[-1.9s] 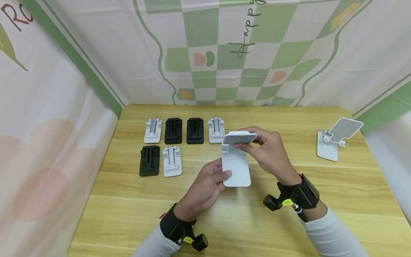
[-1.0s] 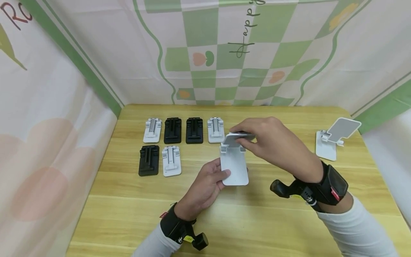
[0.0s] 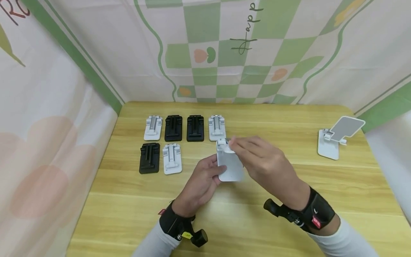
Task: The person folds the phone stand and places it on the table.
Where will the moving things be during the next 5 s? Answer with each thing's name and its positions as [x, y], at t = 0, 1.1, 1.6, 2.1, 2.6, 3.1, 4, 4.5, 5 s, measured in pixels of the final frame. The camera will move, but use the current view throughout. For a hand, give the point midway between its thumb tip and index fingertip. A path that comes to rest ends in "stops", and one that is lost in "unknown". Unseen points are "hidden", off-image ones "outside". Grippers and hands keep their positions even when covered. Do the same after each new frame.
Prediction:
white folding phone stand: [229, 161] [226, 154] [228, 154] [229, 154] [230, 154] [231, 156] [215, 156] [191, 157] [196, 157]
left hand: [233, 158] [229, 151] [224, 149] [227, 149] [228, 154] [229, 157] [201, 147] [174, 144] [177, 145]
right hand: [240, 149] [233, 160] [249, 147] [244, 153] [245, 155] [245, 158] [232, 154] [208, 156] [208, 157]

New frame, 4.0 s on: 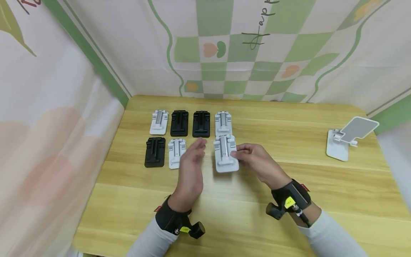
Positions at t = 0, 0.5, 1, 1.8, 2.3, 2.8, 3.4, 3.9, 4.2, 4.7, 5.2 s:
white folding phone stand: [225, 153] [198, 154] [203, 154] stops
white folding phone stand: [344, 138] [344, 138] [344, 138] [344, 138] [348, 140] [347, 141] [295, 136] [268, 156] [260, 159] [255, 159] [253, 157]
left hand: [208, 144] [181, 139] [183, 141] [189, 140] [188, 140] [191, 140] [225, 148] [247, 158] [253, 163] [251, 164] [249, 162]
right hand: [238, 152] [214, 152] [214, 154] [344, 106] [361, 122] [364, 129] [311, 123] [276, 141] [268, 145] [258, 146] [256, 148]

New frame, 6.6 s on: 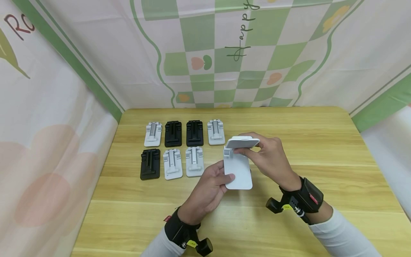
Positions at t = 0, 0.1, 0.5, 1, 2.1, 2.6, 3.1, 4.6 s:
white folding phone stand: [239, 162] [239, 162] [238, 162] [237, 163] [229, 161] [227, 159] [228, 159] [230, 163]
left hand: [241, 166] [241, 166] [240, 165] [240, 165] [231, 161] [224, 154] [227, 154] [225, 160]
right hand: [243, 147] [243, 147] [245, 143] [246, 144] [242, 166] [240, 168] [248, 155] [243, 163]

